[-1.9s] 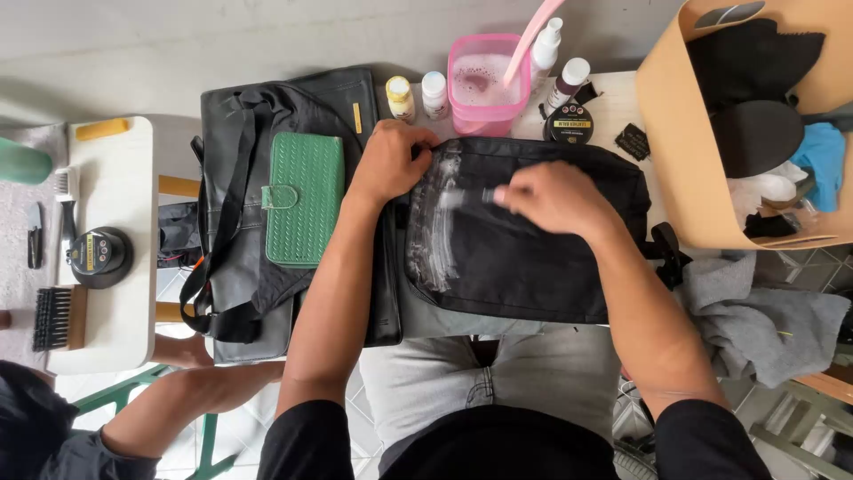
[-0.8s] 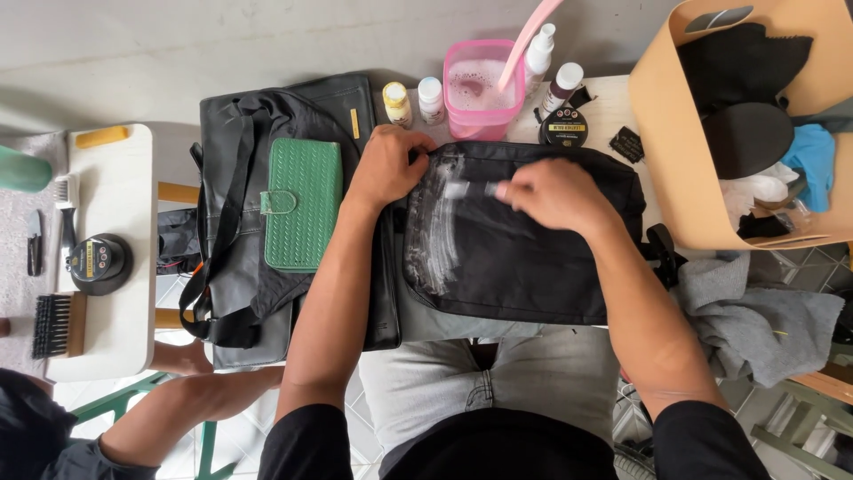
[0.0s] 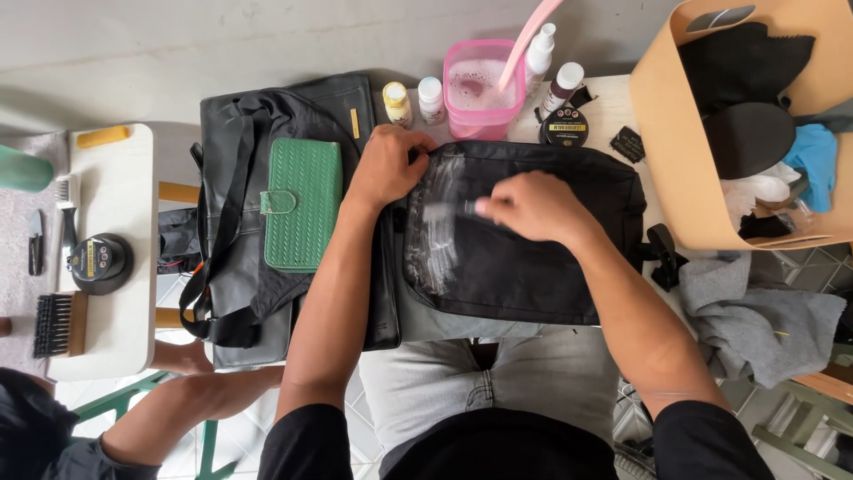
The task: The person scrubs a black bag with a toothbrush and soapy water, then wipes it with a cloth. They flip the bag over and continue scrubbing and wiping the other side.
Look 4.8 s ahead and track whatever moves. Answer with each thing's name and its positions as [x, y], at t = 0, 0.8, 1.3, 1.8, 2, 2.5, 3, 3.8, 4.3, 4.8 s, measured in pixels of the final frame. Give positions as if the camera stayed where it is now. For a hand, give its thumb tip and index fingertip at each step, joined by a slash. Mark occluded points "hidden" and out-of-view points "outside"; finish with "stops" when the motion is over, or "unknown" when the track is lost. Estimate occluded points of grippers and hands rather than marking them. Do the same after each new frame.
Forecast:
clear toothbrush: [465, 208] [478, 184] [485, 165] [475, 173] [468, 189] [476, 182] [490, 168] [501, 70] [526, 85] [500, 161]
right hand: [482, 203]/[498, 220] [488, 184]/[503, 199] [499, 166]/[512, 185] [485, 177]/[505, 192] [486, 189]/[500, 204] [494, 184]/[507, 200] [508, 171]/[520, 192] [515, 68]/[512, 84] [555, 96]/[544, 103] [514, 164]/[513, 161]

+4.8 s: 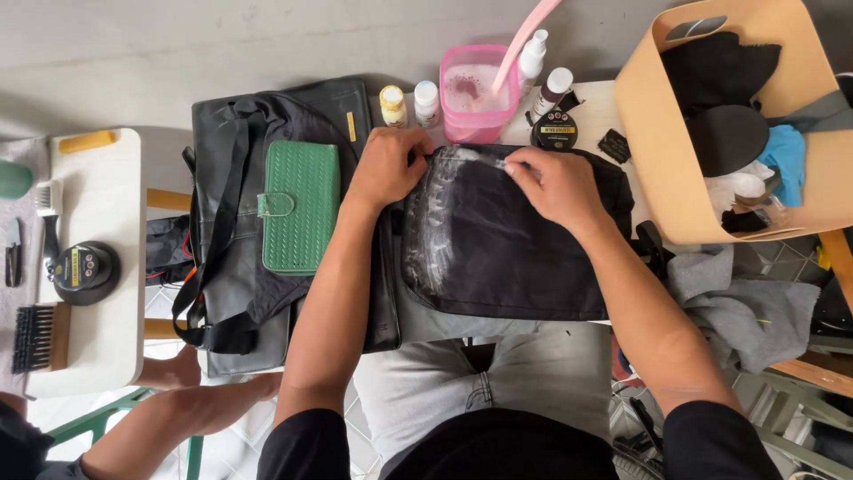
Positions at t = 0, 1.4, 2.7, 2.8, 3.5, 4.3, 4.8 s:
clear toothbrush: [496, 163] [496, 178] [483, 209] [489, 177] [490, 186] [502, 175] [492, 206]
right hand: [510, 165]/[509, 163] [511, 177]/[508, 178] [500, 207]/[502, 205] [509, 184]/[511, 183] [509, 188]/[514, 186] [520, 173]/[525, 177] [514, 204]/[518, 204]

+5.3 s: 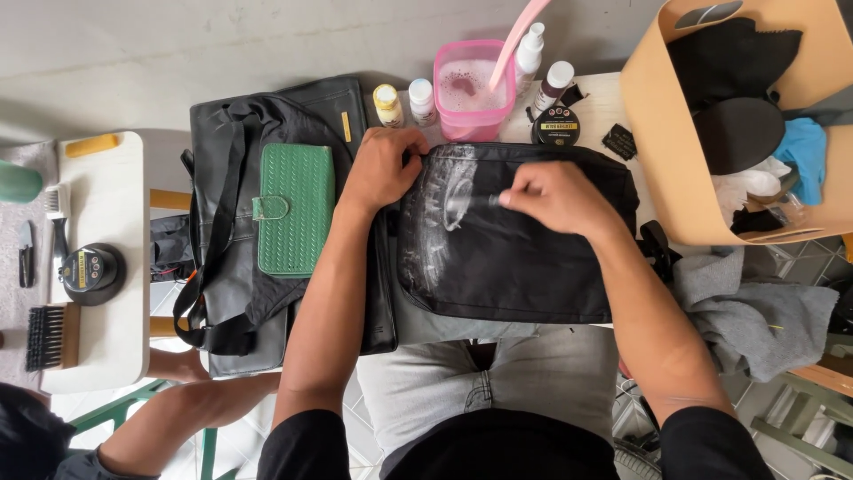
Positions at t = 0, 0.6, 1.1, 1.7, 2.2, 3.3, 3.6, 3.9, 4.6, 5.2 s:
clear toothbrush: [488, 200] [488, 207] [484, 218] [479, 227] [472, 283] [471, 241] [478, 249] [478, 254] [468, 82] [505, 94]
right hand: [506, 202]/[512, 199] [508, 208]/[512, 206] [503, 213]/[511, 213] [501, 220]/[509, 224] [490, 273]/[500, 271] [489, 238]/[500, 237] [497, 242]/[509, 241] [499, 248]/[503, 243] [495, 85]/[482, 95] [529, 93]/[532, 106]

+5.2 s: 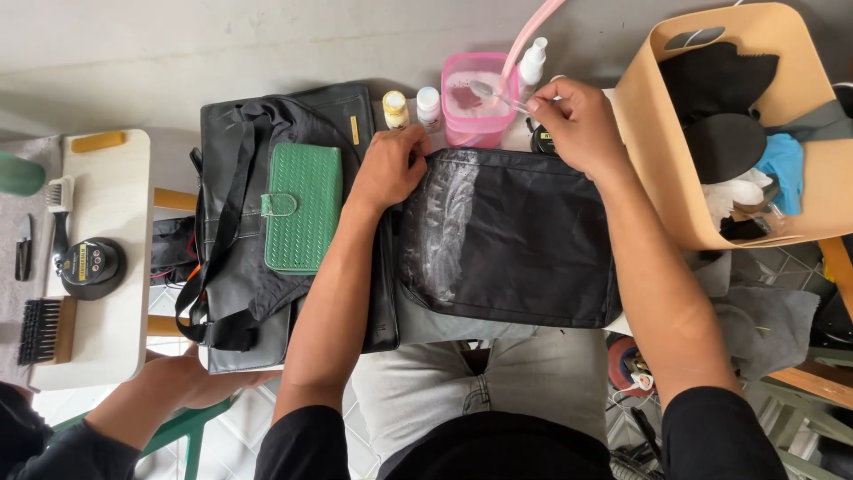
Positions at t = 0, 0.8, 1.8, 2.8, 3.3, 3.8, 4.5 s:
clear toothbrush: [510, 101] [511, 184] [504, 197] [504, 199] [496, 205] [505, 175] [501, 180]
right hand: [533, 102]/[536, 113] [531, 183]/[528, 177] [517, 195]/[521, 196] [519, 196]/[524, 194] [513, 203]/[515, 203] [525, 179]/[527, 179] [521, 182]/[525, 185]

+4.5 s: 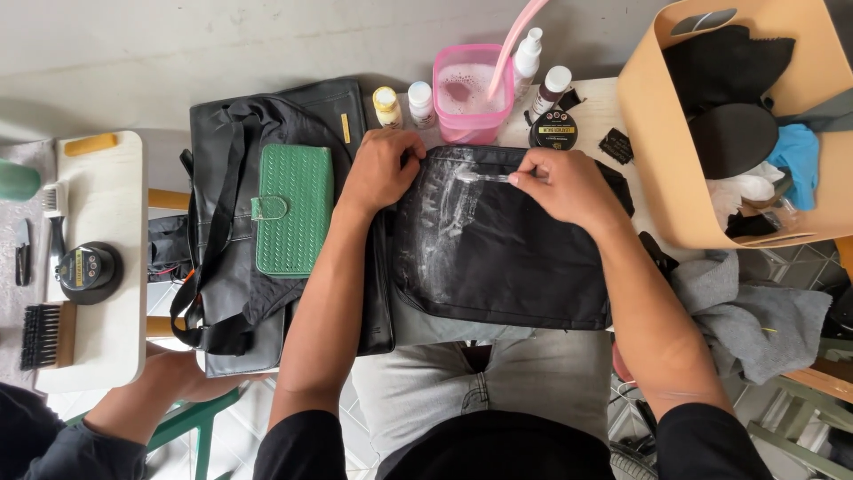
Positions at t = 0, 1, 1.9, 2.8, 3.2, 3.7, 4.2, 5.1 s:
clear toothbrush: [497, 177] [503, 169] [492, 168] [507, 193] [522, 160] [524, 156] [516, 159] [512, 203]
right hand: [517, 180]/[522, 182] [523, 172]/[524, 176] [509, 172]/[512, 173] [528, 194]/[533, 201] [539, 163]/[546, 177] [542, 162]/[548, 175] [535, 162]/[541, 178] [535, 201]/[538, 215]

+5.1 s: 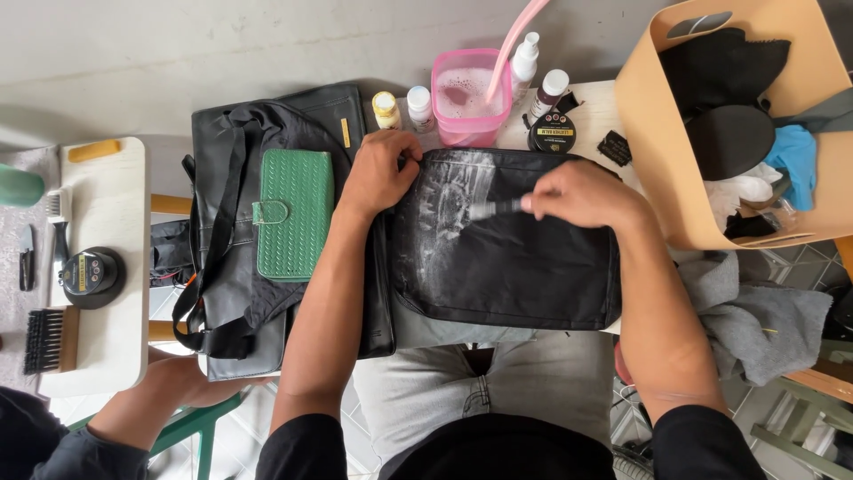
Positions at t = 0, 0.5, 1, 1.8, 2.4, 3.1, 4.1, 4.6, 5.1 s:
clear toothbrush: [510, 205] [506, 178] [495, 213] [482, 247] [488, 186] [485, 183] [466, 270] [454, 217] [445, 272]
right hand: [533, 203]/[537, 217] [527, 180]/[532, 199] [514, 210]/[518, 223] [501, 243]/[510, 254] [498, 191]/[508, 206] [499, 185]/[509, 203] [477, 265]/[491, 275] [470, 221]/[490, 236] [457, 261]/[492, 272]

